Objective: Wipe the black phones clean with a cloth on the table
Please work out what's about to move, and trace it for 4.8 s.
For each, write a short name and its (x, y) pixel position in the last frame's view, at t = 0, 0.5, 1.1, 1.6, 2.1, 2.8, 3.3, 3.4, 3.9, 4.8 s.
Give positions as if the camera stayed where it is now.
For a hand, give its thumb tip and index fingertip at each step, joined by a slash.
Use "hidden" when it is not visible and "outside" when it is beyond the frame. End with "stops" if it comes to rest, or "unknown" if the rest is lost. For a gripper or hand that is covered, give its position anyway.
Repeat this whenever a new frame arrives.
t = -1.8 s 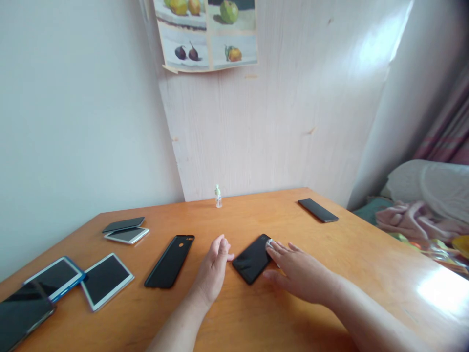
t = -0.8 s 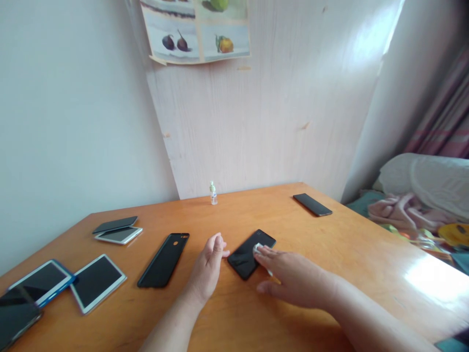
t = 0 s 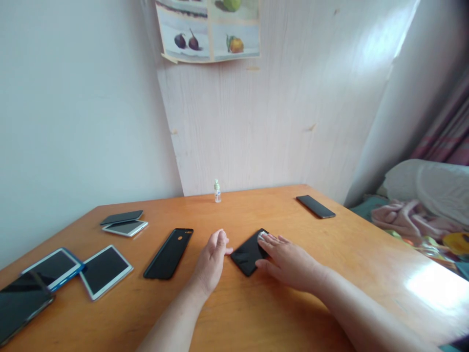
small white wiping cloth: (262, 237) (259, 233) (248, 238) (247, 239) (257, 232) (237, 250) (232, 259) (239, 250) (243, 252) (266, 246)
right hand: (258, 265)/(256, 244) (254, 259)/(253, 238) (249, 273)/(246, 243) (248, 274)/(244, 243) (253, 261)/(253, 236) (245, 287)/(236, 252) (244, 302)/(231, 258) (245, 285)/(237, 251) (252, 294)/(242, 254) (267, 279)/(261, 253)

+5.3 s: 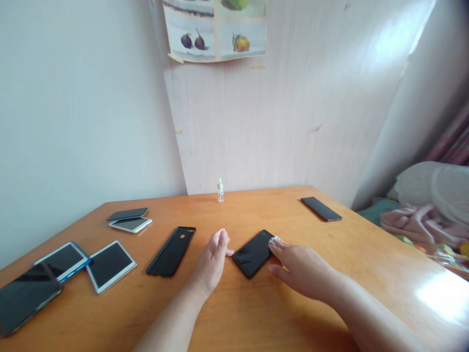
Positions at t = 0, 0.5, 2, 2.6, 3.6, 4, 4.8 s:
small white wiping cloth: (275, 242) (274, 240) (259, 231) (267, 231) (249, 241) (245, 249) (272, 230)
right hand: (272, 269)/(267, 250) (268, 267)/(266, 247) (256, 253)/(255, 235) (260, 254)/(261, 235) (250, 272)/(247, 245) (249, 296)/(241, 255) (260, 249)/(260, 233)

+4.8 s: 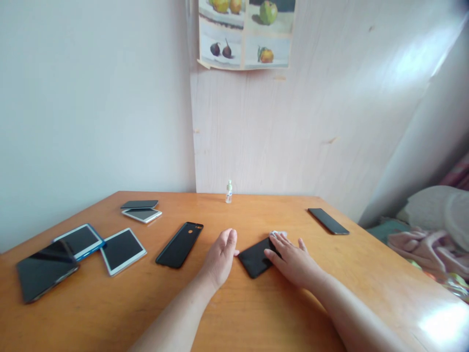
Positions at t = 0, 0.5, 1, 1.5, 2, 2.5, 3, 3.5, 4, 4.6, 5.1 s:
black smartphone: (261, 255) (261, 255) (261, 255) (261, 255) (259, 257) (258, 270) (262, 309) (262, 305) (261, 307) (266, 315) (267, 318)
small white wiping cloth: (278, 236) (276, 241) (283, 241) (277, 245) (274, 243) (273, 254) (286, 297) (290, 296) (287, 298) (291, 298) (258, 319)
left hand: (234, 232)/(237, 234) (235, 233)/(238, 235) (236, 233)/(240, 236) (243, 239)/(240, 235) (253, 280)/(247, 245) (250, 300)/(244, 255) (247, 340)/(240, 287) (247, 334)/(234, 283) (249, 337)/(235, 285) outside/(241, 294) outside/(241, 295)
right hand: (266, 253)/(266, 237) (271, 261)/(266, 245) (287, 237)/(282, 233) (278, 243)/(276, 244) (277, 242)/(275, 245) (281, 257)/(274, 259) (295, 310)/(283, 307) (294, 314)/(280, 305) (298, 322)/(285, 294) (295, 333)/(284, 298) outside/(259, 317)

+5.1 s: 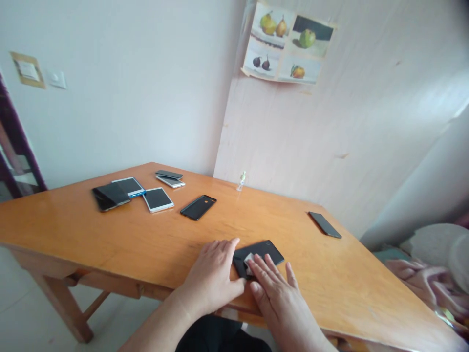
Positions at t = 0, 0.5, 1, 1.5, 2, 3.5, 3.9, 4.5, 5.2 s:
small white wiping cloth: (250, 262) (250, 260) (251, 254) (244, 249) (246, 246) (245, 250) (243, 253) (249, 258) (273, 255)
right hand: (256, 286)/(250, 263) (254, 284)/(250, 261) (254, 275)/(250, 256) (248, 265)/(243, 249) (248, 263)/(245, 246) (247, 272)/(244, 251) (243, 279)/(242, 254) (247, 295)/(246, 263) (263, 277)/(265, 256)

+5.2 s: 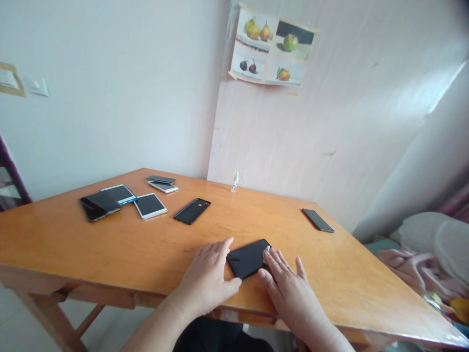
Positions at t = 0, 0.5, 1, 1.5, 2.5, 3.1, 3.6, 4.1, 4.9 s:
small white wiping cloth: (267, 254) (266, 251) (257, 250) (249, 247) (253, 240) (236, 249) (244, 256) (248, 265) (266, 251)
right hand: (258, 276)/(260, 256) (261, 269)/(261, 252) (252, 272)/(251, 255) (242, 266)/(242, 251) (247, 254)/(245, 244) (237, 268)/(234, 251) (244, 284)/(244, 259) (248, 298)/(247, 266) (258, 268)/(258, 252)

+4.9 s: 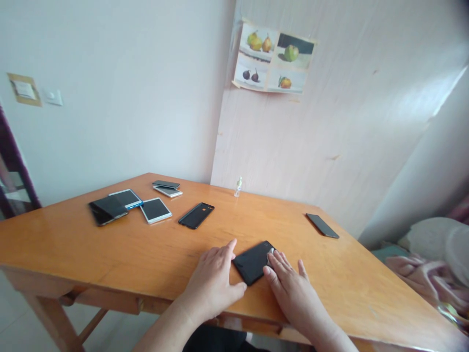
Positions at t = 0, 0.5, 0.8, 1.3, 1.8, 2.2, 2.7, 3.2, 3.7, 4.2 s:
black smartphone: (256, 262) (256, 261) (256, 260) (258, 256) (259, 237) stops
small white wiping cloth: (270, 256) (272, 255) (248, 261) (264, 248) (259, 236) (264, 227) (263, 226) (259, 227) (258, 228) (252, 230)
left hand: (240, 284)/(237, 243) (242, 284)/(237, 243) (243, 283)/(237, 244) (248, 275)/(243, 237) (247, 249)/(240, 228) (248, 250)/(242, 232) stops
right hand: (263, 274)/(263, 258) (264, 272)/(265, 256) (251, 284)/(247, 263) (261, 264)/(261, 250) (255, 246)/(257, 237) (259, 238)/(258, 232) (262, 235)/(259, 230) (258, 234)/(258, 227) (257, 237)/(256, 229) (255, 241)/(252, 231)

